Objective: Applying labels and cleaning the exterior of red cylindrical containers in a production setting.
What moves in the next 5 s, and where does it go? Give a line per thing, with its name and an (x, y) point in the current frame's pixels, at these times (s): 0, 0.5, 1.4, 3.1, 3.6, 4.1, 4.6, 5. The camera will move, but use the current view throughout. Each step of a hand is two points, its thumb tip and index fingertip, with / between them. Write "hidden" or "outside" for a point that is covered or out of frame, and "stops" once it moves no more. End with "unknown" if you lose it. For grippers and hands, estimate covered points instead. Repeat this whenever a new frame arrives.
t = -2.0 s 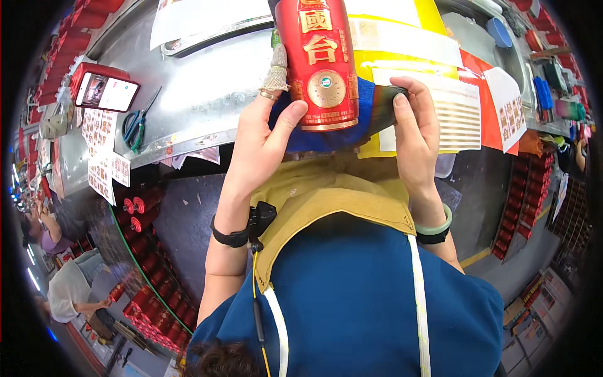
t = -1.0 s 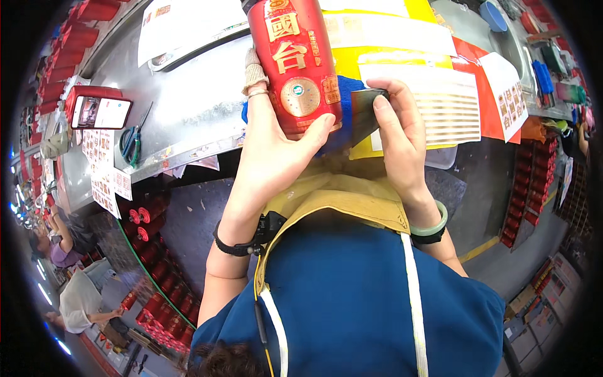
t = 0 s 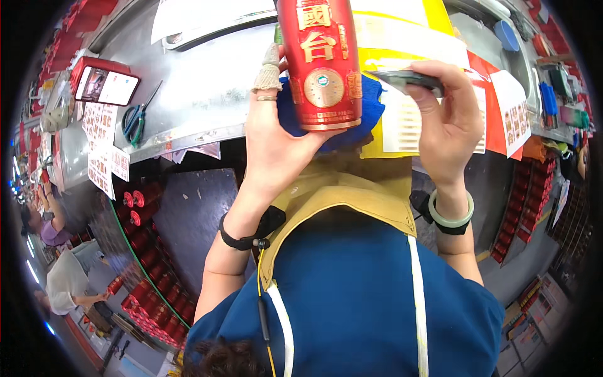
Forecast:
red bottle with gold lettering: (320, 58) (323, 58) (319, 55) (333, 48) (329, 48) (331, 49) (317, 52) (321, 57)
dark green scraper card: (403, 80) (372, 89) (417, 69) (415, 45) (394, 37) (375, 45) (354, 54) (337, 62)
left hand: (345, 123)/(281, 50) (339, 122)/(284, 50) (343, 127)/(286, 48) (355, 113)/(329, 64) (349, 111)/(321, 68) (358, 112)/(299, 58) (340, 115)/(281, 58) (328, 124)/(295, 69)
right hand: (409, 84)/(414, 65) (394, 92)/(385, 76) (422, 74)/(426, 53) (424, 50)/(420, 29) (394, 39)/(385, 22) (339, 62)/(322, 48) (345, 71)/(329, 64) (369, 72)/(353, 66)

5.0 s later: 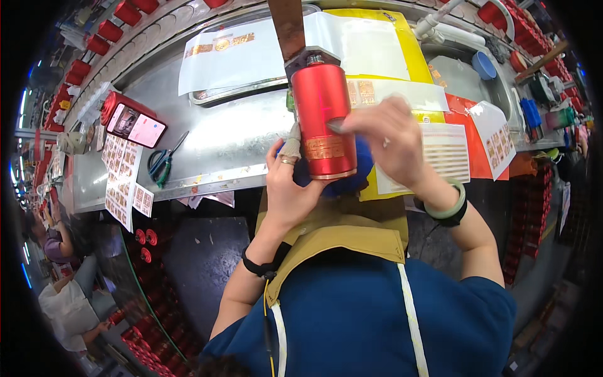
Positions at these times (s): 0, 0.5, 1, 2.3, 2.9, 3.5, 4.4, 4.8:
red bottle with gold lettering: (324, 119) (323, 118) (323, 120) (323, 119) (323, 117) (327, 117) (325, 102) (321, 99)
dark green scraper card: (336, 125) (338, 164) (335, 122) (398, 84) (385, 154) (385, 161) (387, 184) (392, 189)
left hand: (331, 174)/(304, 130) (332, 172)/(298, 126) (336, 173)/(288, 124) (328, 173)/(302, 135) (323, 173)/(298, 129) (320, 161)/(308, 124) (318, 128)/(317, 103) (316, 124)/(318, 103)
right hand: (361, 131)/(348, 128) (350, 166)/(340, 162) (360, 129)/(347, 126) (395, 75)/(397, 61) (386, 145)/(387, 132) (390, 151)/(390, 140) (393, 171)/(385, 154) (401, 175)/(394, 160)

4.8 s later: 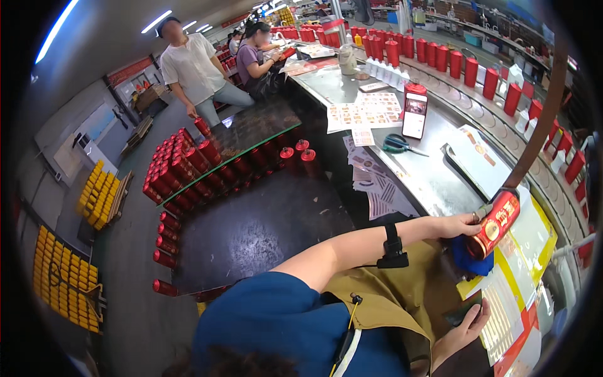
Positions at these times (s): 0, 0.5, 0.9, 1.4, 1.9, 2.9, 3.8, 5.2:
dark green scraper card: (462, 314) (482, 304) (476, 305) (477, 295) (496, 285) (490, 269) (489, 264) (488, 235)
left hand: (481, 230)/(488, 227) (481, 233)/(488, 231) (483, 233)/(490, 229) (479, 239)/(485, 228) (480, 235)/(488, 224) (485, 253)/(489, 216) (482, 255)/(485, 223) (462, 262)/(479, 211)
right hand: (478, 308)/(482, 299) (499, 299)/(503, 289) (490, 301)/(495, 292) (493, 288)/(496, 281) (509, 277)/(510, 273) (497, 269)/(499, 261) (493, 265)/(498, 256) (488, 253)/(489, 241)

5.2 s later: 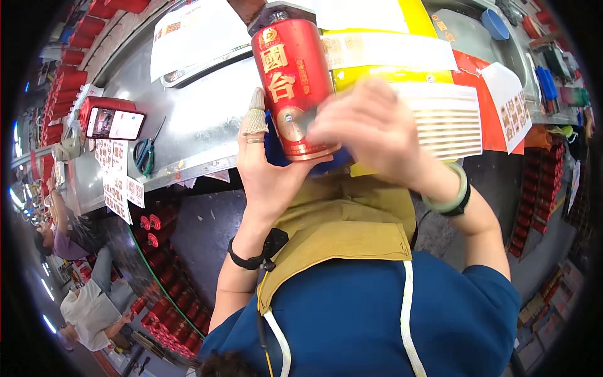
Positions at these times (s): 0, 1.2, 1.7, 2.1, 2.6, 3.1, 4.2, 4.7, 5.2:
dark green scraper card: (307, 119) (375, 75) (340, 72) (307, 66) (288, 193) (286, 102) (502, 100) hidden hidden
gold square character decal: (353, 45) (353, 45) (353, 45) (353, 45) (353, 45) (353, 45) (353, 45) (339, 51) (430, 47)
left hand: (323, 148)/(261, 91) (305, 148)/(298, 138) (313, 146)/(277, 104) (326, 145)/(263, 91) (323, 150)/(263, 96) (317, 145)/(251, 91) (323, 147)/(286, 90) (309, 150)/(266, 105) (303, 149)/(260, 101)
right hand: (338, 131)/(320, 129) (374, 76)/(382, 57) (359, 71)/(345, 62) (337, 83)/(317, 74) (313, 174)/(295, 173) (305, 91)/(294, 85) (491, 92)/(493, 94) (376, 71)/(353, 50) (442, 58)/(441, 47)

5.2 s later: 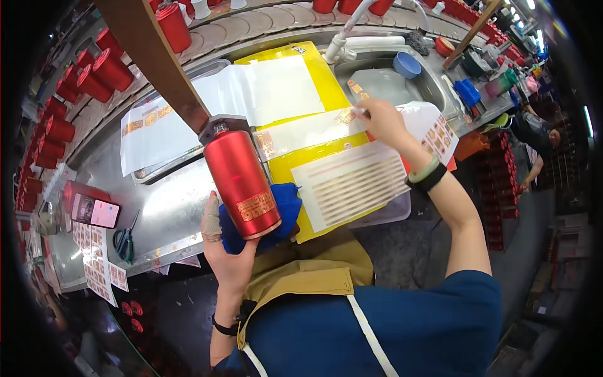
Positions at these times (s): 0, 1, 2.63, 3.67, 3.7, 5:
dark green scraper card: hidden hidden (270, 140) (271, 140) (272, 140) (268, 214)
gold square character decal: (346, 117) (340, 89) (237, 167) (237, 164) stops
left hand: (256, 230)/(217, 198) (280, 225)/(236, 189) (249, 184)/(224, 158) (244, 180)/(221, 158) (240, 178)/(220, 158) (228, 178)/(220, 157)
right hand: (359, 121)/(357, 111) (343, 86)/(343, 82) (233, 159)/(254, 133) (233, 156)/(253, 133) (233, 156)/(253, 133) (265, 203)/(256, 188)

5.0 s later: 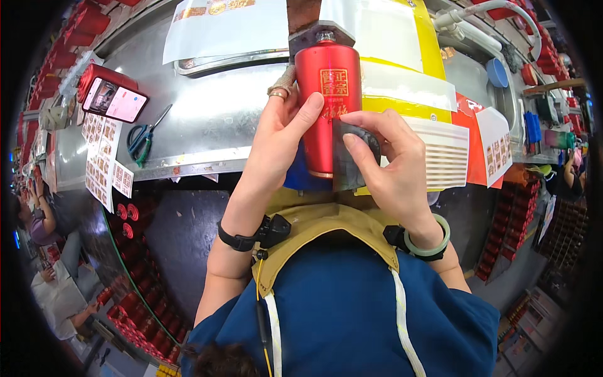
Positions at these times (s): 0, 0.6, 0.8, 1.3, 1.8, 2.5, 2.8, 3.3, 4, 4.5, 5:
dark green scraper card: (351, 156) (352, 156) (375, 133) (378, 94) (379, 92) (353, 156) (352, 156) (351, 156) (414, 87) (309, 36) (329, 159)
left hand: (319, 96)/(305, 69) (318, 97)/(306, 69) (290, 84)/(288, 65) (328, 93)/(302, 61) (326, 92)/(303, 61) (330, 107)/(303, 64) (330, 107)/(306, 66) (331, 106)/(305, 63) (280, 82)/(282, 63) (319, 109)/(292, 75) (229, 98)/(254, 84)
right hand: (352, 141)/(349, 121) (352, 139)/(348, 118) (376, 121)/(368, 104) (338, 94)/(353, 87) (338, 90)/(354, 85) (355, 138)/(353, 119) (355, 141)/(353, 121) (352, 141)/(350, 122) (415, 76)/(409, 56) (349, 35)/(332, 23) (362, 161)/(343, 168)

